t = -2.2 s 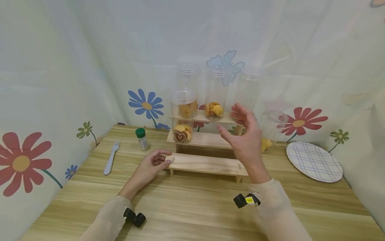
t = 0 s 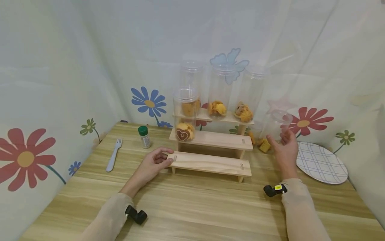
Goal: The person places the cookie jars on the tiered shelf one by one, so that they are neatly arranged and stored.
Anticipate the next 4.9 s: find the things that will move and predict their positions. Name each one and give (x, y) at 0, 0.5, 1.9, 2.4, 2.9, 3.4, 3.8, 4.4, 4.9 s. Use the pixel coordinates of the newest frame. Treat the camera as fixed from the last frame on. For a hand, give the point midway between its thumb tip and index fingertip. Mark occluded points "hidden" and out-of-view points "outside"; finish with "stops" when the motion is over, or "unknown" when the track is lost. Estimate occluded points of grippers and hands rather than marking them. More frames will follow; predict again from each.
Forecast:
tall clear jar with yellow cookies: (273, 132) (272, 132) (291, 121) (294, 111) (266, 113) (229, 115) (216, 118) stops
right hand: (271, 130) (269, 132) (284, 121) (285, 114) (257, 115) (225, 117) (212, 120) stops

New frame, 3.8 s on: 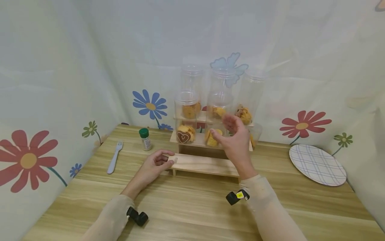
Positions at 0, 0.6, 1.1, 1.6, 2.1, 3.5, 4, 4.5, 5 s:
small clear jar with orange cookies: (255, 137) (255, 137) (255, 137) (255, 137) (255, 137) (255, 137) (254, 135) (255, 135) (262, 133)
right hand: (213, 122) (212, 124) (212, 125) (215, 125) (250, 114) (256, 129) (251, 132) (249, 133) (260, 129)

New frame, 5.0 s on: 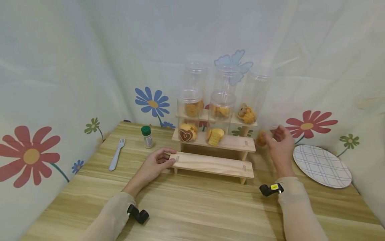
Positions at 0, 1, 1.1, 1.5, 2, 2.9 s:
small clear jar with orange cookies: (266, 133) (268, 122) (263, 124) (252, 128) (249, 130) hidden
right hand: (263, 128) (264, 117) (261, 119) (250, 123) (247, 125) unknown

